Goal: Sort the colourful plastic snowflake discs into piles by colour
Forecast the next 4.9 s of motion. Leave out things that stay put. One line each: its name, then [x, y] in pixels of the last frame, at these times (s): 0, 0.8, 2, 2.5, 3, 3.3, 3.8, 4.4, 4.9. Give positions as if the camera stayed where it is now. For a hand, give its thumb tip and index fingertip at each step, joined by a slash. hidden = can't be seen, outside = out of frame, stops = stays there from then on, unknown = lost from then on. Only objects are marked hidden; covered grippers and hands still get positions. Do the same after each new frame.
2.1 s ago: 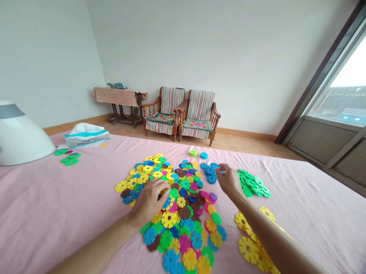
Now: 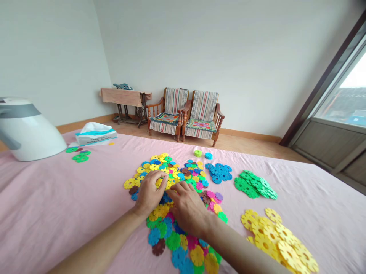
blue snowflake disc: hidden [190, 203] [192, 203] [191, 203] [192, 201] [212, 181] [217, 179] stops
yellow snowflake disc: hidden hidden hidden hidden hidden [193, 206] [193, 206] [192, 205] [223, 197]
right hand: [174, 205]/[168, 199] [193, 205]/[193, 208] [193, 210]/[190, 206] [196, 210]/[193, 213] [196, 206]/[195, 211] [214, 178]/[214, 183] [223, 174]/[219, 176] [194, 211]/[190, 210] [225, 195]/[219, 194]

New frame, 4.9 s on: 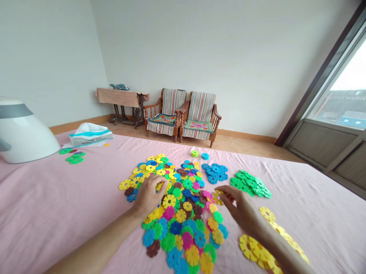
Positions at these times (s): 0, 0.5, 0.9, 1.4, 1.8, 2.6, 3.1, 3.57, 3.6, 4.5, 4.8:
yellow snowflake disc: [218, 197] [244, 219] [244, 219] [244, 219] [244, 219] hidden hidden hidden hidden hidden hidden
yellow snowflake disc: [169, 201] [169, 201] [169, 201] [168, 200] [190, 202] [237, 205] hidden hidden hidden hidden hidden
green snowflake disc: hidden hidden hidden hidden hidden [157, 230] [157, 230] [158, 224] [162, 222] [249, 185] [250, 186]
left hand: [167, 182]/[167, 186] [167, 182]/[167, 186] [164, 180]/[165, 184] [165, 180]/[166, 184] [165, 180]/[166, 184] [166, 180]/[165, 184] [161, 176]/[162, 179] [155, 172]/[156, 174] [156, 173]/[157, 174] [160, 174]/[161, 175] [205, 200]/[205, 205]
right hand: [220, 195]/[214, 194] [246, 200]/[245, 207] [184, 209]/[179, 208] [172, 205]/[167, 200] [168, 205]/[168, 199] [236, 201]/[233, 206] [216, 208]/[211, 212] [150, 241]/[144, 230] [155, 236]/[148, 226] [246, 184]/[241, 184] [257, 183]/[256, 190]

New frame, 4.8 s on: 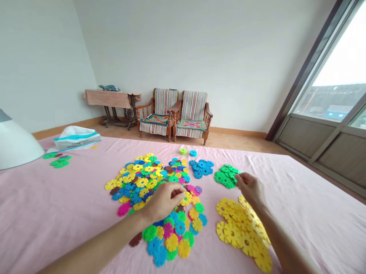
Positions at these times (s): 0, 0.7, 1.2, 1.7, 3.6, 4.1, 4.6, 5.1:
yellow snowflake disc: hidden hidden hidden hidden hidden [142, 182] [151, 174] [158, 168]
left hand: [185, 194]/[186, 198] [214, 229]/[209, 203] [178, 207]/[179, 213] [174, 180]/[175, 184] [163, 178]/[163, 183] [213, 203]/[217, 200] [160, 176]/[163, 173] [159, 166]/[160, 172]
right hand: [236, 175]/[236, 182] [233, 179]/[232, 185] [231, 179]/[230, 186] [225, 180]/[225, 187] [247, 177]/[243, 177] [246, 180]/[244, 180] stops

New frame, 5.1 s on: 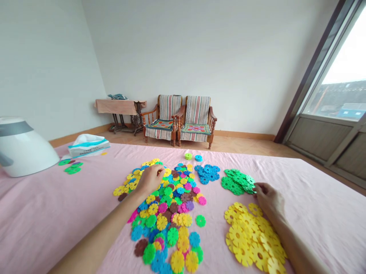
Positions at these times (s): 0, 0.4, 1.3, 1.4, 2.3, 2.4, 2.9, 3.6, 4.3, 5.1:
yellow snowflake disc: [165, 173] [228, 225] [232, 216] [232, 216] hidden hidden hidden hidden hidden hidden
yellow snowflake disc: hidden [149, 188] [150, 185] [150, 185] [229, 243] [229, 243] [229, 243] [229, 243] hidden hidden
left hand: [165, 171]/[166, 177] [225, 223]/[230, 227] unknown
right hand: [256, 186]/[254, 185] [256, 186]/[254, 185] [255, 186]/[254, 186] [256, 186]/[254, 186] [256, 186]/[254, 185] [257, 186]/[254, 186] [256, 187]/[254, 186] [256, 187]/[254, 186] [185, 197]/[184, 199] [157, 204]/[153, 204]

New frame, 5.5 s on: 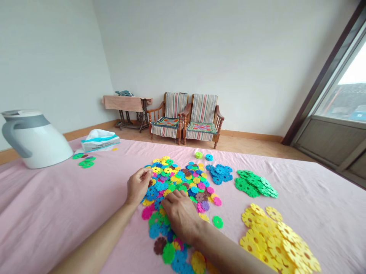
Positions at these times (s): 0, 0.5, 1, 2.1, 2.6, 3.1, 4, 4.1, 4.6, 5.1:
green snowflake disc: [206, 188] [245, 175] [247, 176] [247, 176] hidden hidden hidden hidden hidden hidden
green snowflake disc: hidden hidden hidden [201, 192] [251, 182] [251, 182] [251, 182] [251, 182] [251, 182] hidden
green snowflake disc: hidden [155, 220] [155, 220] [155, 220] [155, 220] [155, 220] [155, 220] [155, 220] [194, 194] [253, 180]
right hand: [166, 208]/[165, 211] [242, 173]/[240, 173] [225, 176]/[220, 174] [203, 192]/[199, 191] [255, 173]/[254, 172] [160, 266]/[152, 232] [152, 229]/[156, 216] [153, 228]/[157, 214] [194, 191]/[194, 191] [261, 173]/[260, 173]

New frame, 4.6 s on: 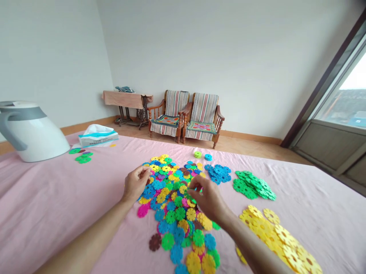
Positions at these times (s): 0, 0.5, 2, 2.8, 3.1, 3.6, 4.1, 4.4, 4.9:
green snowflake disc: [192, 193] [252, 181] [252, 181] [252, 181] hidden hidden hidden hidden hidden
pink snowflake disc: hidden hidden hidden [192, 190] [234, 170] [251, 175] [203, 189] hidden hidden
green snowflake disc: hidden hidden hidden hidden [189, 190] [189, 190] [189, 190] [189, 189] [210, 177]
right hand: [192, 191]/[191, 191] [260, 175]/[258, 174] [190, 192]/[189, 183] [195, 191]/[191, 192] [233, 169]/[230, 170] [251, 174]/[248, 176] [207, 182]/[204, 183] [189, 194]/[189, 187] [212, 175]/[211, 177]

